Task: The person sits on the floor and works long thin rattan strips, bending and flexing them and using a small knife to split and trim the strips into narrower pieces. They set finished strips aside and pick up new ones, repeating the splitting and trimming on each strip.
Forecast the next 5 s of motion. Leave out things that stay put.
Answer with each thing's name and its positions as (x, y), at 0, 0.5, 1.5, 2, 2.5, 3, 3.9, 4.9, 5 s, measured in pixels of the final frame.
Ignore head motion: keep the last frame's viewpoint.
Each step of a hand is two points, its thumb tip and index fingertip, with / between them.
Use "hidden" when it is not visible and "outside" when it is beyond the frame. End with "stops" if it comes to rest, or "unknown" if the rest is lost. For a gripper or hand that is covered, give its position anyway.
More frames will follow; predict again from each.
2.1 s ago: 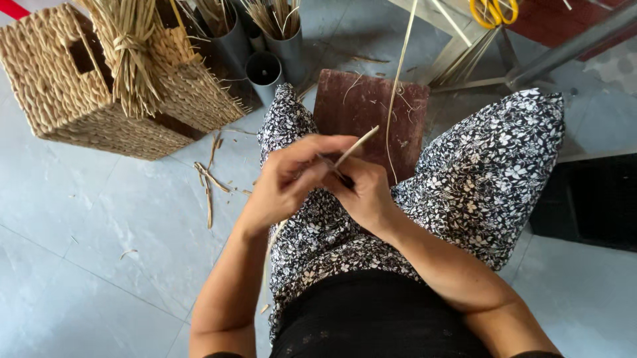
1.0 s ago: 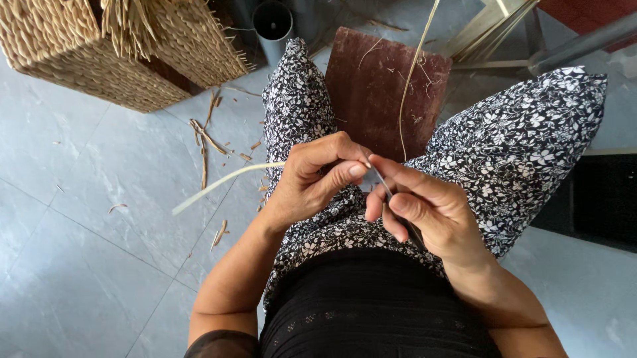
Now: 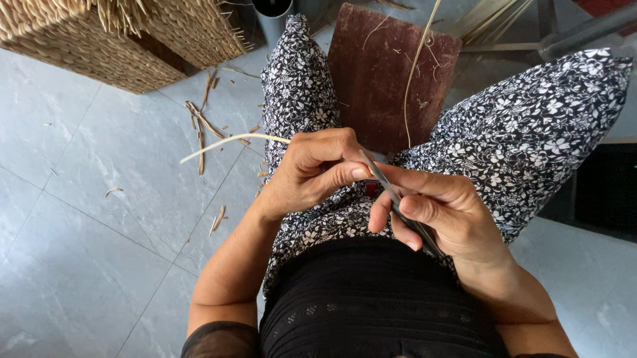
small knife with black handle: (400, 204) (399, 208) (396, 206) (393, 202) (392, 200) (393, 200) (394, 212) (389, 226) (388, 223)
long pale rattan strip: (279, 139) (279, 135) (264, 132) (259, 133) (249, 153) (238, 151) (279, 117) (253, 102) (252, 107)
left hand: (369, 171)/(368, 172) (370, 175)/(370, 174) (370, 178)/(370, 174) (368, 176)/(368, 173) (364, 177)/(360, 171) (369, 179)/(362, 173) (361, 189)/(361, 181) (365, 203)/(360, 191) (364, 203)/(358, 191)
right hand: (411, 198)/(380, 170) (412, 203)/(387, 178) (407, 199)/(386, 181) (404, 194)/(382, 180) (403, 193)/(378, 174) (401, 189)/(386, 180) (402, 208)/(375, 182) (400, 225)/(374, 203) (399, 222)/(374, 202)

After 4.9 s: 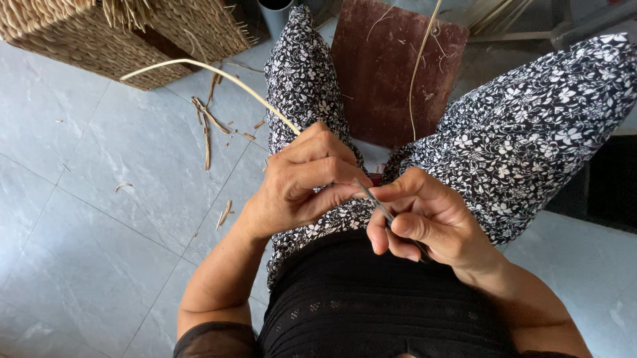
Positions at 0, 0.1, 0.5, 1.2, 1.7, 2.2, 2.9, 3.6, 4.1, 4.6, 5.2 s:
small knife with black handle: (391, 219) (391, 216) (391, 214) (383, 202) (378, 193) (388, 193) (394, 185) (402, 209) hidden hidden (461, 211)
long pale rattan strip: (254, 94) (253, 100) (249, 115) (251, 128) (259, 137) (252, 175) (265, 178) (280, 158) (289, 178) (284, 157) (296, 177)
left hand: (367, 196)/(362, 184) (366, 196)/(360, 183) (366, 194)/(359, 183) (365, 184)/(357, 173) (362, 176)/(352, 170) (363, 178)/(360, 175) (365, 183)/(363, 176) (364, 219)/(368, 213) (334, 315)/(338, 327) (337, 314)/(344, 323) (389, 315)/(391, 287)
right hand: (402, 218)/(377, 196) (402, 215)/(377, 194) (401, 208)/(381, 195) (394, 192)/(381, 189) (388, 181)/(377, 177) (396, 180)/(384, 180) (409, 174)/(393, 176) (421, 197)/(414, 216) (499, 289)/(485, 305) (488, 289)/(480, 305) (485, 202)/(480, 221)

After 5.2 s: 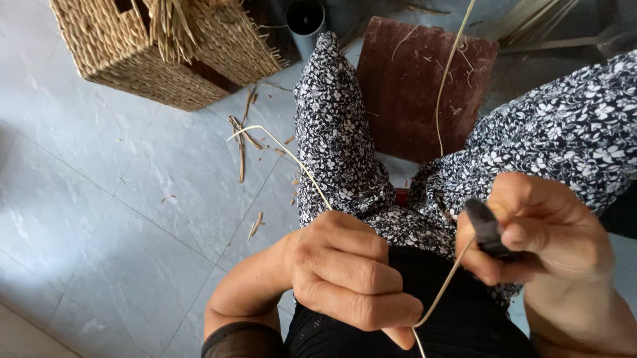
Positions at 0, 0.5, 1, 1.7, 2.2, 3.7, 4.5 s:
small knife with black handle: (488, 231) (517, 161) (450, 257) (468, 147) (437, 178) (403, 143) (406, 145)
long pale rattan strip: (320, 194) (379, 249) (387, 234) (378, 174) (394, 158) (377, 120) (370, 113)
left hand: (410, 334)/(412, 306) (378, 259)/(369, 241) (386, 243)/(376, 227) (375, 186)/(366, 177) (368, 159)/(365, 154) (368, 123)/(371, 121) (358, 115)/(359, 115)
right hand: (513, 222)/(508, 242) (543, 149)/(530, 155) (482, 257)/(440, 207) (486, 145)/(456, 124) (443, 177)/(415, 156) (408, 133)/(386, 115) (396, 126)/(378, 110)

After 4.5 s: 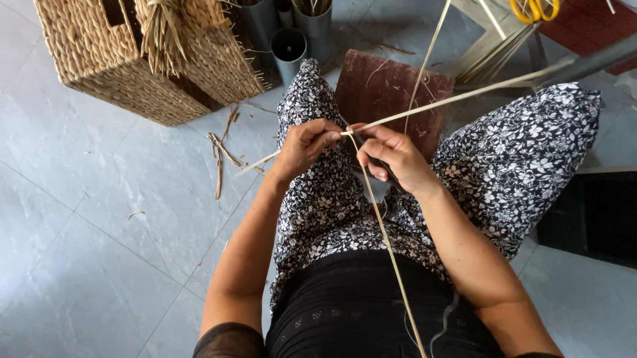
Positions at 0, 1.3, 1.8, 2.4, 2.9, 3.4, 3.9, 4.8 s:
small knife with black handle: (378, 162) (368, 133) (370, 109) (374, 70) (385, 38) outside (426, 41) (398, 104)
long pale rattan strip: (346, 133) (333, 123) (363, 44) (354, 139) (349, 141) (340, 150) (318, 124) (385, 83)
split-off rattan strip: hidden hidden hidden (353, 202) (337, 198) (322, 193) (322, 146) (382, 109)
left hand: (335, 135)/(336, 135) (328, 125)/(329, 129) (309, 65)/(310, 62) (361, 106)/(368, 121) (357, 128)/(361, 142) (348, 152)/(350, 167) (325, 99)/(333, 107) (394, 55)/(399, 56)
right hand: (369, 145)/(353, 131) (366, 124)/(351, 112) (371, 69)/(361, 43) (376, 84)/(379, 47) (390, 59)/(391, 35) (456, 20)/(455, 1) (411, 51)/(404, 68) (384, 110)/(381, 113)

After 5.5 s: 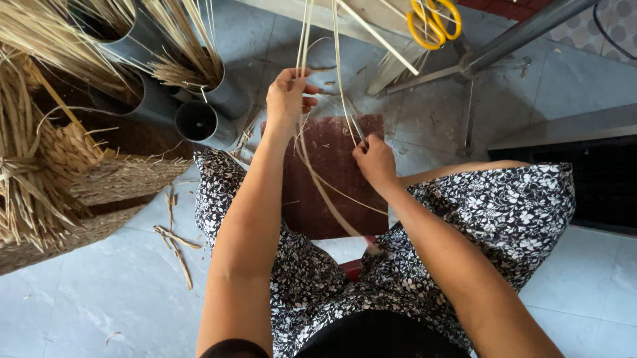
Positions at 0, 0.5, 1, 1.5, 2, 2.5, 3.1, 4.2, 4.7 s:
small knife with black handle: (360, 139) (382, 121) (368, 124) (352, 131) (331, 140) (344, 129) (356, 118) (448, 96) (407, 143)
long pale rattan strip: (299, 104) (290, 89) (288, 89) (299, 92) (306, 87) (301, 78) (124, 206) (361, 147) (351, 179)
split-off rattan strip: (304, 144) (297, 131) (290, 136) (308, 149) (319, 149) (348, 112) (351, 106) (316, 183) (316, 183)
thin curved rattan strip: (341, 94) (374, 77) (360, 83) (352, 93) stops
left hand: (303, 72)/(310, 68) (286, 60)/(293, 54) (287, 70)/(294, 67) (298, 72)/(306, 64) (308, 67)/(311, 53) (293, 53)/(299, 41) (35, 163)/(5, 113) (231, 290)/(240, 268) (291, 257)/(287, 241)
right hand: (354, 139)/(363, 139) (369, 123)/(367, 112) (356, 124)/(352, 120) (345, 136)/(339, 131) (326, 153)/(313, 160) (344, 132)/(342, 135) (347, 123)/(349, 127) (421, 85)/(409, 94) (394, 132)/(375, 133)

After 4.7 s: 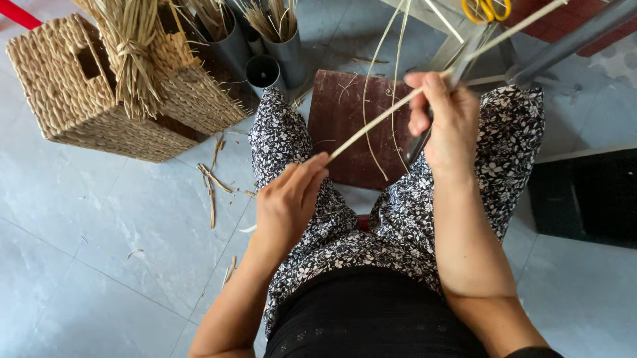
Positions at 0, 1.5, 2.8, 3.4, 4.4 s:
small knife with black handle: (445, 92) (450, 125) (353, 198) (347, 182) (425, 126)
long pale rattan strip: (388, 112) (401, 127) (195, 157) (301, 152) (258, 178)
left hand: (320, 174)/(321, 156) (272, 217)/(272, 214) (159, 154)/(151, 144) (286, 161)/(285, 155) (251, 183)/(252, 187)
right hand: (435, 76)/(418, 81) (443, 114)/(440, 92) (373, 198)/(348, 185) (338, 179)/(324, 140) (420, 113)/(422, 86)

